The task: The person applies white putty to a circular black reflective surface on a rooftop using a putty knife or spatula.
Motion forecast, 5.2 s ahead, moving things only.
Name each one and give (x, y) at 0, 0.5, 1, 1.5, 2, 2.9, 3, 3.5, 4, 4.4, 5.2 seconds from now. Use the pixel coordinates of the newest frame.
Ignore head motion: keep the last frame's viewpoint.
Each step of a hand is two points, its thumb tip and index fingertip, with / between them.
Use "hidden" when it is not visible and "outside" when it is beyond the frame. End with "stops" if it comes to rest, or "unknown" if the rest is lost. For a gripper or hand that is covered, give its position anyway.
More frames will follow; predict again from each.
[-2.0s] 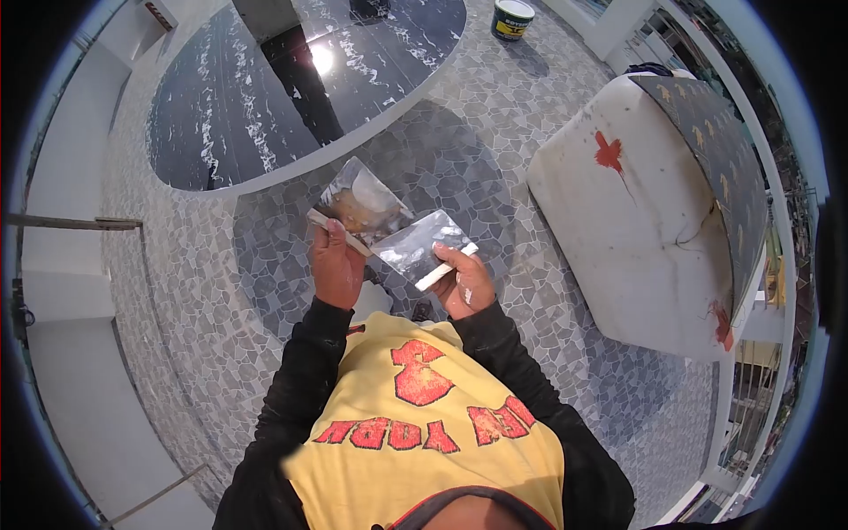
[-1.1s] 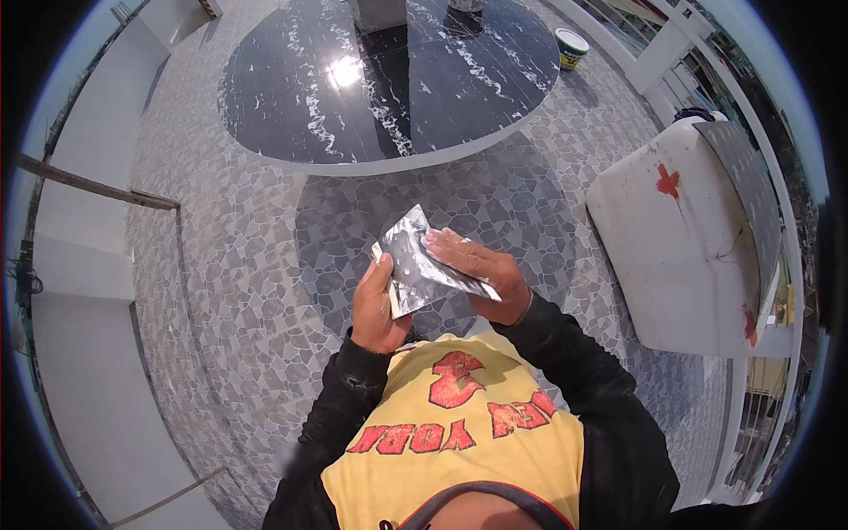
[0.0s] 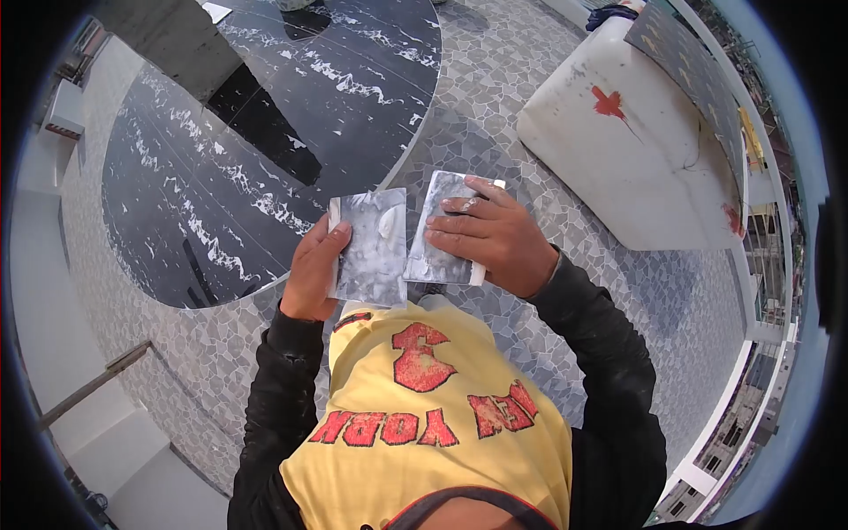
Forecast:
wide metal scraper with rusty back: (370, 246) (321, 193) (340, 204) (390, 170) (362, 125) (366, 129) (366, 129) (369, 128) (365, 128) (361, 129) (368, 128)
metal scraper with white handle: (450, 229) (423, 216) (400, 212) (447, 180) (453, 146) (439, 115) (437, 117) (429, 138) (415, 160) (435, 172) (443, 105)
left hand: (348, 226)/(367, 212) (304, 164)/(334, 156) (347, 170)/(373, 169) (390, 140)/(400, 143) (358, 103)/(359, 112) stops
right hand: (456, 250)/(430, 237) (426, 240)/(407, 209) (404, 239)/(384, 212) (445, 195)/(433, 178) (456, 151)/(455, 153) (439, 124)/(439, 112) (436, 127)/(438, 113) (427, 150)/(433, 130) (410, 178)/(421, 153) (432, 178)/(439, 162) (442, 116)/(444, 98)

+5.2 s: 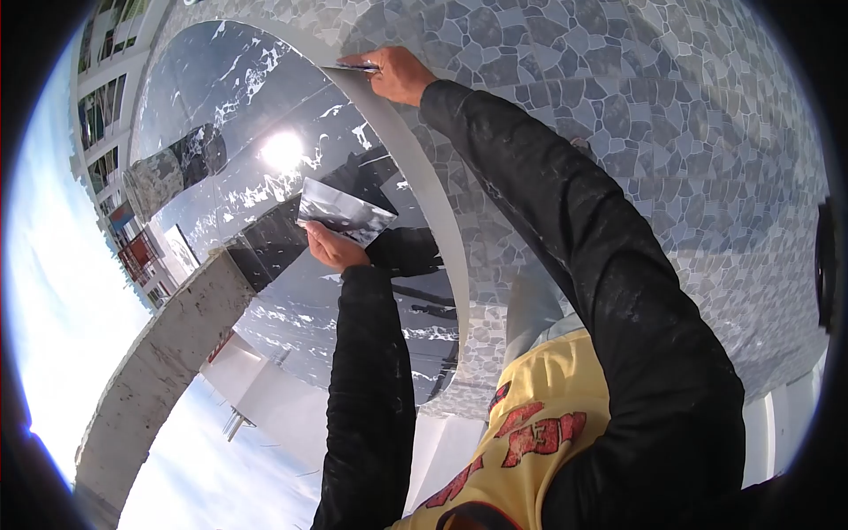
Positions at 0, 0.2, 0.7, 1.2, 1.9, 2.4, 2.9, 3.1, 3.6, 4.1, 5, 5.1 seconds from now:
metal scraper with white handle: (351, 68) (364, 83) (414, 146) (455, 190) (367, 87) (426, 170) (452, 229) (465, 254) (409, 143) (444, 219) (427, 196) (433, 215)
right hand: (373, 75)/(340, 62) (388, 92)/(354, 77) (440, 158)/(405, 137) (468, 198)/(445, 178) (387, 96)/(356, 81) (449, 183)/(416, 159) (463, 248)/(445, 225) (477, 264)/(461, 243) (429, 153)/(405, 132) (459, 237)/(438, 213) (442, 209)/(424, 183) (446, 232)/(429, 205)

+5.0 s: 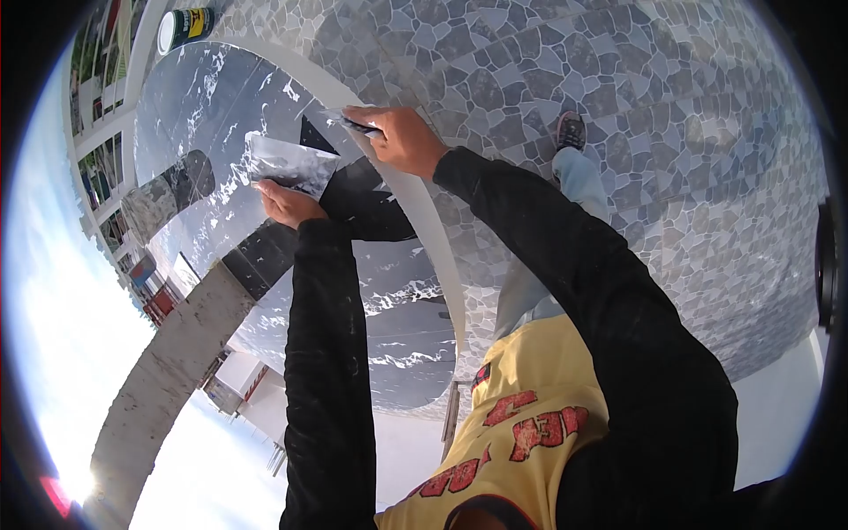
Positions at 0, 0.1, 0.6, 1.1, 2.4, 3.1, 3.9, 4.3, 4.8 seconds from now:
wide metal scraper with rusty back: (292, 166) (291, 167) (291, 167) (294, 167) (290, 168) (399, 241) (296, 162) stops
metal scraper with white handle: (355, 123) (365, 139) (388, 79) (314, 69) (399, 169) (437, 175) (368, 93) (357, 110) (413, 187)
left hand: (257, 184)/(276, 173) (258, 183)/(275, 172) (258, 183)/(273, 172) (258, 183)/(273, 170) (256, 187)/(272, 171) (345, 201)/(360, 221) (260, 175)/(287, 173) (260, 175)/(284, 166) (262, 176)/(284, 166)
right hand: (375, 134)/(349, 110) (385, 156)/(356, 128) (395, 90)/(386, 81) (339, 75)/(309, 66) (420, 185)/(385, 159) (452, 210)/(413, 211) (388, 100)/(362, 90) (378, 116)/(351, 101) (431, 206)/(402, 179)

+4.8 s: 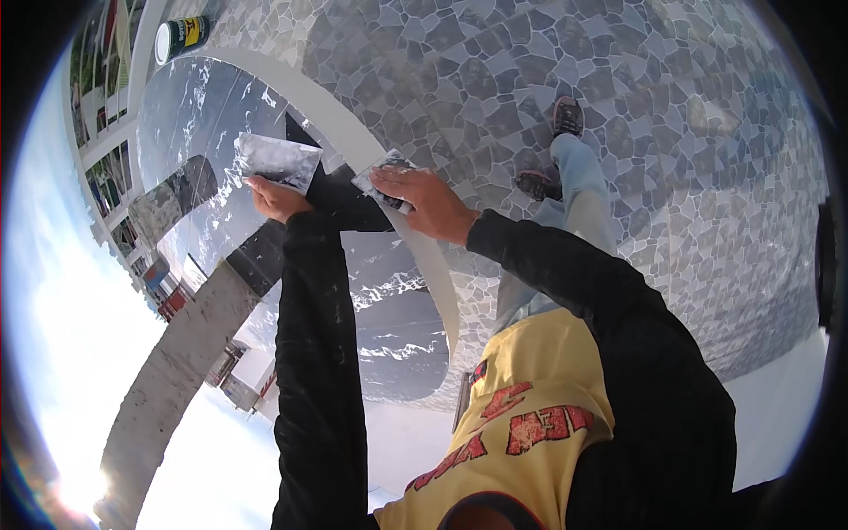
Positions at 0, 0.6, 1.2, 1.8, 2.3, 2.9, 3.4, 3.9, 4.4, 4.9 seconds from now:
metal scraper with white handle: (386, 182) (303, 67) (335, 122) (317, 98) (373, 161) (374, 135) (385, 174) (382, 155) (398, 200) (413, 108)
right hand: (405, 199)/(373, 175) (319, 73)/(307, 64) (362, 130)/(326, 113) (342, 105)/(314, 92) (401, 179)/(360, 155) (386, 152)/(366, 126) (403, 195)/(374, 166) (403, 172)/(376, 145) (415, 222)/(384, 190) (432, 128)/(415, 109)

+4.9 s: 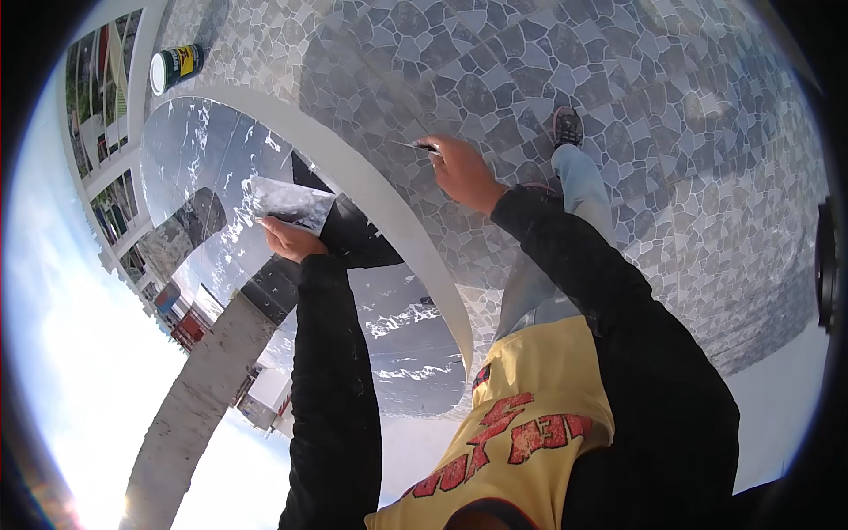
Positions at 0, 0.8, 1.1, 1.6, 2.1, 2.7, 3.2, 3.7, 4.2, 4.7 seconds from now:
wide metal scraper with rusty back: (292, 207) (295, 207) (296, 205) (289, 216) (494, 431) (509, 486) (499, 488) (451, 485) (419, 469) (367, 454)
metal scraper with white handle: (416, 146) (342, 124) (368, 148) (478, 234) (500, 484) (500, 445) (590, 326) (498, 367) (446, 385) (415, 395)
left hand: (262, 221)/(274, 207) (263, 217)/(279, 208) (261, 218)/(280, 209) (265, 240)/(280, 226) (473, 435)/(477, 421) (506, 489)/(499, 483) (497, 491)/(492, 487) (451, 488)/(448, 485) (420, 472)/(418, 470) (367, 456)/(366, 454)
right hand: (437, 164)/(418, 146) (359, 133)/(336, 122) (383, 157)/(362, 145) (502, 245)/(484, 228) (513, 483)/(482, 483) (510, 442)/(489, 450) (587, 331)/(594, 320) (528, 326)/(526, 317) (472, 376)/(472, 369) (415, 398)/(417, 393)

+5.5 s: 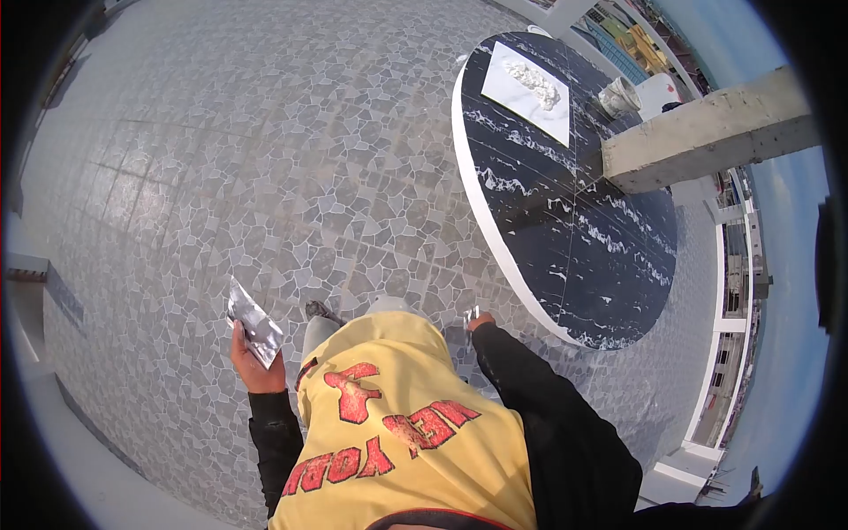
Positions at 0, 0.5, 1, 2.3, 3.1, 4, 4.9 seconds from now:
wide metal scraper with rusty back: (254, 322) (268, 99) (367, 20) outside outside outside (510, 7)
metal scraper with white handle: (472, 315) (421, 268) (415, 34) (541, 91) (538, 90) (533, 90) (534, 69)
left hand: (234, 327)/(243, 314) (247, 92)/(260, 90) (356, 13)/(361, 14) outside outside outside (512, 2)/(516, 8)
right hand: (466, 323)/(475, 319) (415, 272)/(424, 275) (423, 41)/(422, 33) (537, 94)/(539, 93) (533, 91)/(532, 92) (527, 91)/(529, 92) (542, 71)/(541, 74)

